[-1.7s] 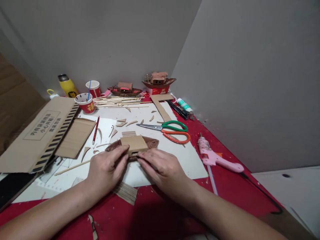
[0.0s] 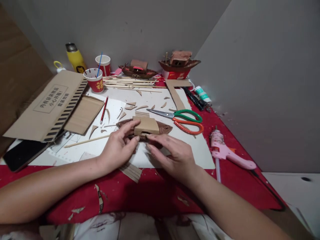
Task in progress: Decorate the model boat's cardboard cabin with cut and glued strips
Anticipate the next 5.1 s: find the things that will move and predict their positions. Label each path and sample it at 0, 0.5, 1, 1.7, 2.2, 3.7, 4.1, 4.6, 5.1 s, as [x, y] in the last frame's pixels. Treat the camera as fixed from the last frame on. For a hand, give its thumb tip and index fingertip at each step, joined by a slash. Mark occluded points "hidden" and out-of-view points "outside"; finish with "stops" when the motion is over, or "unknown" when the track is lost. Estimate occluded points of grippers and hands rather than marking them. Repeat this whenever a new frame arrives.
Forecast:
corrugated cardboard strip: [131, 172] [130, 172] [144, 177] [165, 182] [158, 178] [156, 189] [155, 186] [132, 148] [72, 124]
green and orange scissors: [181, 119] [181, 119] [181, 119] [181, 119] [181, 119] [174, 115] [172, 115] [220, 127] [153, 177]
pink hot glue gun: [225, 151] [225, 151] [225, 151] [221, 145] outside [272, 163] stops
left hand: [139, 137]/[140, 121] [122, 175]/[122, 166] [144, 179]/[138, 183] [170, 182]/[161, 183] [165, 180]/[154, 171] [159, 182]/[145, 176] [161, 187]/[149, 178] [135, 149]/[135, 149] [81, 128]/[67, 104]
right hand: [150, 145]/[147, 141] [140, 180]/[140, 173] [149, 182]/[155, 189] [233, 156]/[219, 144] outside/[283, 152] [188, 123]/[182, 118] [180, 122]/[179, 116] [208, 128]/[205, 130] [151, 220]/[149, 185]

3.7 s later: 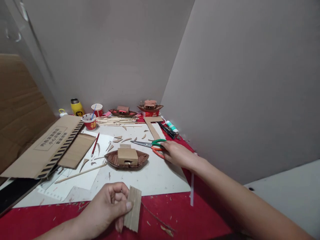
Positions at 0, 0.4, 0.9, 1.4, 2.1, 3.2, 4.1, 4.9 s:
corrugated cardboard strip: [133, 209] [134, 208] [114, 172] [78, 156] [100, 162] [100, 170] [107, 178] [109, 185]
green and orange scissors: [153, 146] [153, 146] [178, 154] [131, 200] [133, 197] [135, 200] [136, 202] [133, 203]
left hand: [134, 202]/[128, 202] [137, 208]/[132, 206] [116, 173]/[118, 174] [83, 158]/[76, 145] [100, 163]/[98, 147] [103, 167]/[104, 150] [107, 176]/[102, 147] [111, 180]/[103, 148]
right hand: [163, 152]/[159, 148] [159, 151]/[159, 146] [170, 155]/[172, 157] [127, 236]/[129, 209] [134, 232]/[131, 210] [135, 222]/[136, 216] [134, 215]/[140, 216] [132, 217]/[140, 218]

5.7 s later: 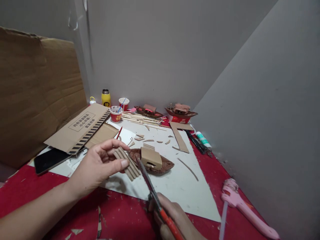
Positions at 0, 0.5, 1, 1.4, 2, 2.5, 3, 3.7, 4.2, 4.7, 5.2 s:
corrugated cardboard strip: [127, 164] [128, 164] [128, 164] [127, 163] [130, 170] [128, 166] [135, 172] [131, 172] [131, 168] [129, 172] [120, 163]
left hand: [130, 160]/[128, 151] [133, 162]/[133, 149] [133, 162]/[134, 147] [132, 160]/[134, 144] [135, 166]/[134, 143] [135, 163]/[133, 148] [140, 170]/[132, 161] [136, 169]/[132, 163] [138, 169]/[134, 170] [137, 176]/[130, 178] [131, 168]/[126, 164]
right hand: [159, 227]/[152, 214] [153, 228]/[154, 219] unknown

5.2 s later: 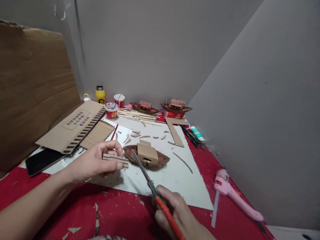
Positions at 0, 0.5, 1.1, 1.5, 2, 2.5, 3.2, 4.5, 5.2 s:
corrugated cardboard strip: [115, 161] [117, 164] [118, 165] [118, 162] [122, 167] [125, 170] [126, 171] [126, 162] [145, 159]
green and orange scissors: [157, 196] [152, 200] [152, 201] [152, 200] [152, 199] [152, 198] [152, 199] [141, 203] [146, 200]
left hand: [126, 165]/[121, 161] [128, 172]/[122, 171] [127, 174]/[122, 173] [127, 165]/[119, 171] [129, 170]/[126, 176] [132, 175]/[129, 178] [133, 175]/[127, 181] [129, 152]/[132, 159] [143, 157]/[138, 153]
right hand: [152, 212]/[158, 210] [150, 221]/[156, 213] [149, 220]/[158, 217] [149, 218]/[159, 214] [148, 216]/[155, 209] [147, 217]/[156, 210] [147, 215]/[160, 214] [146, 212]/[149, 205] [239, 195]/[233, 184]

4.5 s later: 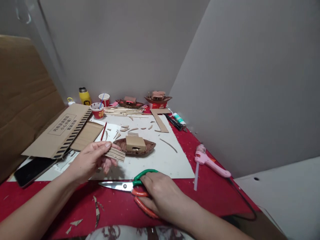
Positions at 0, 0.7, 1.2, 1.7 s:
corrugated cardboard strip: [114, 153] [131, 148] [138, 148] [141, 149]
pink hot glue gun: [208, 160] [207, 157] [208, 154] [210, 147]
left hand: [115, 144]/[120, 150] [129, 146]/[125, 144] [134, 144]/[129, 151] [135, 147]/[133, 150]
right hand: [141, 194]/[143, 188] [214, 163]/[210, 156] unknown

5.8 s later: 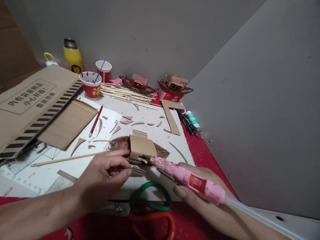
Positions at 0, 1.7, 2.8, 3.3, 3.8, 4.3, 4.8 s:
corrugated cardboard strip: [133, 171] [135, 166] [146, 164] [144, 160] stops
pink hot glue gun: [189, 180] [215, 182] [202, 175] stops
left hand: [129, 168]/[130, 179] [127, 166]/[128, 171] [137, 156]/[126, 151] [139, 155]/[132, 146] [140, 154]/[137, 148] [141, 155]/[138, 150] [142, 158]/[137, 147]
right hand: [173, 185]/[159, 171] [196, 178]/[202, 182] [171, 176]/[164, 169] [160, 171]/[150, 164] [158, 169]/[147, 164] [158, 169]/[149, 168] [157, 169]/[148, 163]

